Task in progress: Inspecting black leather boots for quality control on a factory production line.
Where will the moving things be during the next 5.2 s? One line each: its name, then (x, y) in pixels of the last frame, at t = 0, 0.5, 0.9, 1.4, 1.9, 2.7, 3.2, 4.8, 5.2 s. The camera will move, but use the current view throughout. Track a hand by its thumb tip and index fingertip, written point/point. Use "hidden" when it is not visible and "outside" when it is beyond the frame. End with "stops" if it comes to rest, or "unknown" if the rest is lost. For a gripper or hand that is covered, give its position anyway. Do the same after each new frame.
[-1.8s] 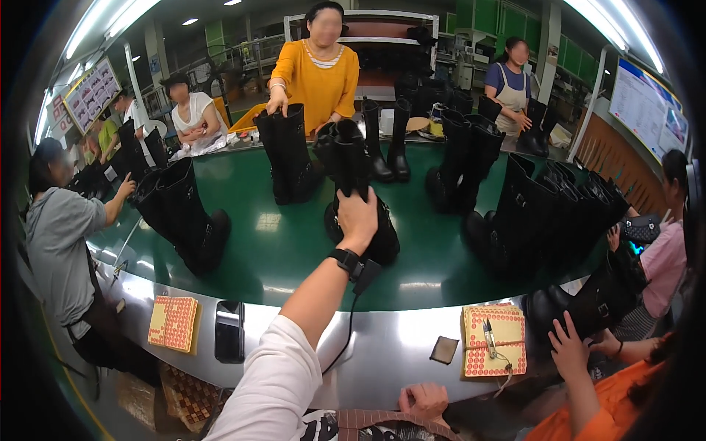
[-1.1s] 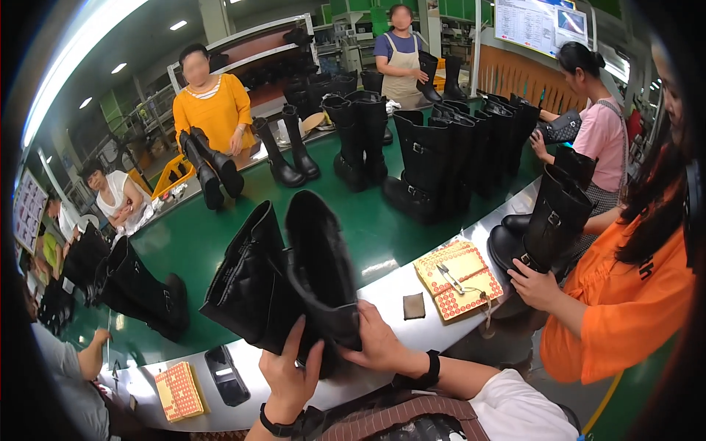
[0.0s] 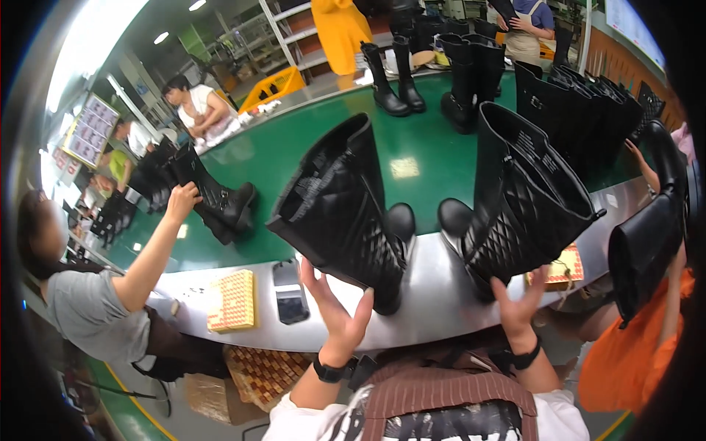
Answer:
tall black quilted leather boot: (344, 220) (354, 219) (341, 219) (347, 217) (350, 216) (311, 268) (305, 281) (257, 297) (245, 278)
tall black quilted leather boot: (516, 209) (503, 208) (493, 210) (501, 201) (506, 187) (486, 222) (463, 231) (507, 217) (348, 275)
left hand: (370, 290)/(314, 256) (351, 271)/(269, 235) (404, 304)/(365, 278) (401, 297)/(364, 276) (399, 295)/(364, 274) (347, 287)/(359, 269) (337, 308)/(354, 285) (339, 333)/(326, 304) (361, 333)/(327, 304)
right hand: (499, 281)/(534, 258) (482, 309)/(513, 295) (470, 295)/(509, 260) (472, 292)/(505, 259) (472, 289)/(504, 256) (467, 259)/(450, 251) (467, 267)/(435, 261) (486, 297)/(468, 263) (435, 246)/(448, 213)

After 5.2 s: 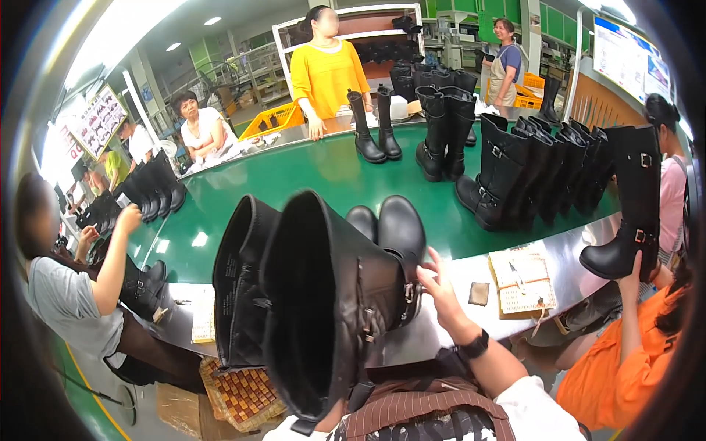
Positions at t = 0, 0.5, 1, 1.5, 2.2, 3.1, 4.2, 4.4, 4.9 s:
tall black quilted leather boot: (243, 289) (419, 232) (379, 226) (325, 200) (336, 216) (334, 227) (317, 206) (312, 196) (320, 204)
tall black quilted leather boot: (336, 298) (478, 293) (445, 212) (410, 199) (412, 205) (424, 212) (383, 256) stops
left hand: (347, 348)/(317, 321) (357, 297)/(355, 272) (350, 295)/(377, 287) (317, 296)/(340, 275) (319, 294)/(342, 281) (336, 311)/(347, 288) (352, 302)/(374, 297) (342, 301)/(366, 296) (337, 305)/(363, 298)
right hand: (416, 275)/(429, 248) (447, 274)/(430, 265) (436, 276)/(406, 280) (461, 272)/(432, 267) (454, 275)/(432, 272) (453, 296)/(445, 276) (503, 281)/(506, 278) stops

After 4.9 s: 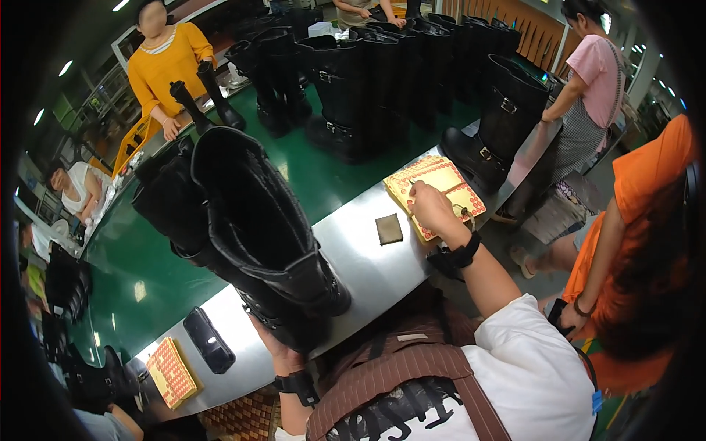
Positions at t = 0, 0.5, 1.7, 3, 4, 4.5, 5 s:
tall black quilted leather boot: (179, 215) (260, 240) (218, 265) (143, 173) (134, 184) stops
tall black quilted leather boot: (270, 232) (321, 204) (312, 213) (160, 157) stops
tall black quilted leather boot: (260, 88) (260, 88) (260, 88) (260, 88) (246, 105) (219, 144) (223, 243)
tall black quilted leather boot: (287, 75) (287, 75) (287, 75) (287, 75) (269, 86) (246, 119) (303, 233)
left hand: (248, 309)/(271, 288) (255, 304)/(278, 280) (296, 314)/(259, 313) (160, 168)/(151, 174) (262, 67)/(240, 65) (229, 88)/(219, 82) (342, 333)/(246, 296)
right hand: (415, 202)/(416, 197) (247, 129)/(255, 112) (344, 213)/(334, 200) (391, 296)/(396, 291) (393, 299)/(394, 298) (386, 290)/(391, 288) (335, 319)/(325, 239)

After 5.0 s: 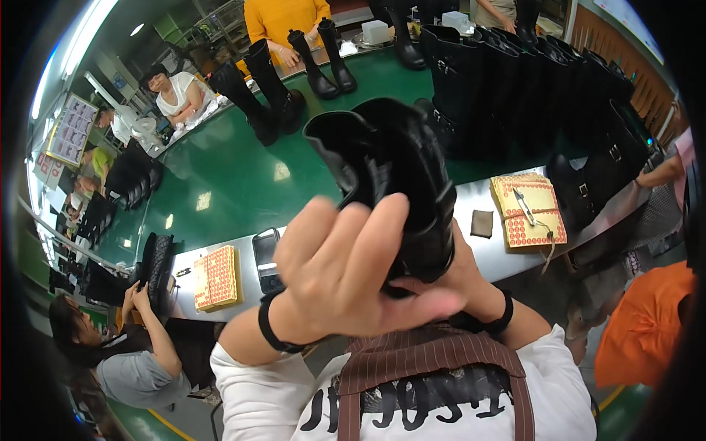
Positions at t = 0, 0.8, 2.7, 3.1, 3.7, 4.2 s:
tall black quilted leather boot: (353, 165) (346, 255) (332, 251) (328, 247) (331, 255) (325, 253)
tall black quilted leather boot: (419, 187) (488, 192) stops
left hand: (435, 275)/(376, 208) (364, 369)/(354, 352) (320, 383)/(338, 352) (322, 381)/(334, 346) (317, 387)/(324, 349) (322, 393)/(322, 355)
right hand: (408, 278)/(432, 201) (450, 318)/(462, 282) (363, 264)/(364, 235) (365, 262)/(366, 236) (377, 261)/(379, 232) (379, 260)/(379, 232)

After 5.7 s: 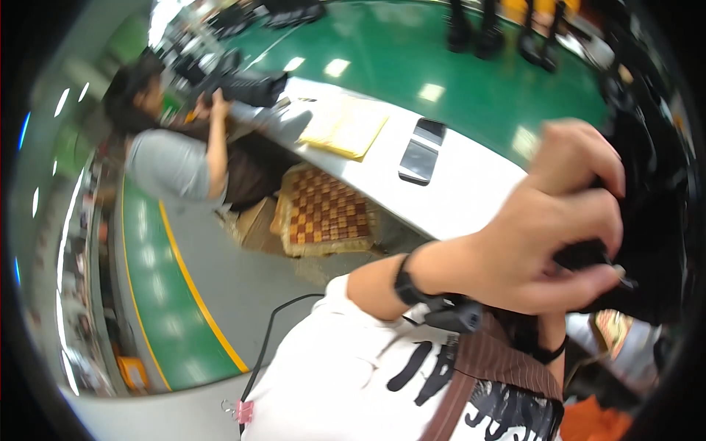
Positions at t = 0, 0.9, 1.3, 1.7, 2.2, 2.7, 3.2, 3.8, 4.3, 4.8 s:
tall black quilted leather boot: (634, 248) (573, 269) (531, 184) (535, 191) (563, 213) (564, 206) (520, 165) (542, 184) (507, 137) (490, 133)
left hand: (607, 290)/(597, 255) (521, 339)/(525, 316) (504, 302)/(522, 273) (497, 308)/(523, 275) (481, 327)/(518, 314) (504, 321)/(553, 286) (524, 274)/(535, 72) (546, 323)/(477, 80) (507, 172)/(502, 158) (480, 245)/(483, 223)
right hand: (558, 256)/(566, 243) (552, 252)/(559, 238) (537, 230)/(558, 209) (533, 233)/(552, 211) (536, 239)/(555, 217) (539, 233)/(555, 215) (553, 203)/(547, 211) (534, 239)/(542, 234) (508, 237)/(512, 241) (503, 237)/(494, 252)

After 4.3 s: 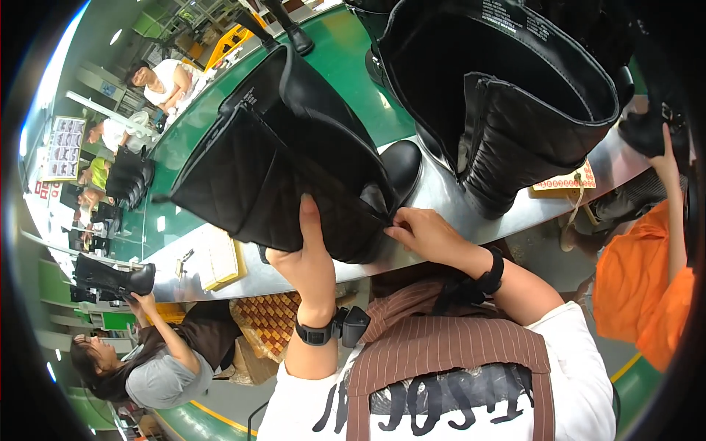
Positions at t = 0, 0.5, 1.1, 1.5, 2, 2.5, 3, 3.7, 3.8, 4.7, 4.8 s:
tall black quilted leather boot: (298, 171) (293, 176) (285, 218) (262, 182) (262, 182) (262, 182) (262, 182) (262, 182) (262, 182) (274, 216) (274, 218)
tall black quilted leather boot: (507, 110) (507, 110) (507, 110) (507, 110) (505, 96) (522, 99) (547, 109) (531, 121) (534, 117) (513, 156) (513, 156)
left hand: (309, 209)/(299, 200) (378, 254)/(364, 236) (374, 247)/(352, 230) (364, 278)/(334, 272) (465, 207)/(458, 188) (464, 194)/(467, 202) (492, 180)/(497, 209) (436, 277)/(447, 261) (386, 303)/(378, 288) (347, 239)/(338, 214) (350, 241)/(343, 216)
right hand: (390, 228)/(400, 224) (386, 233)/(394, 247) (364, 313)/(372, 300) (524, 265)/(592, 181) (551, 144)/(650, 94) (486, 216)/(489, 180) (498, 214)/(500, 184) (490, 233)/(489, 188) (493, 232)/(490, 187) (463, 225)/(457, 218) (467, 226)/(459, 219)

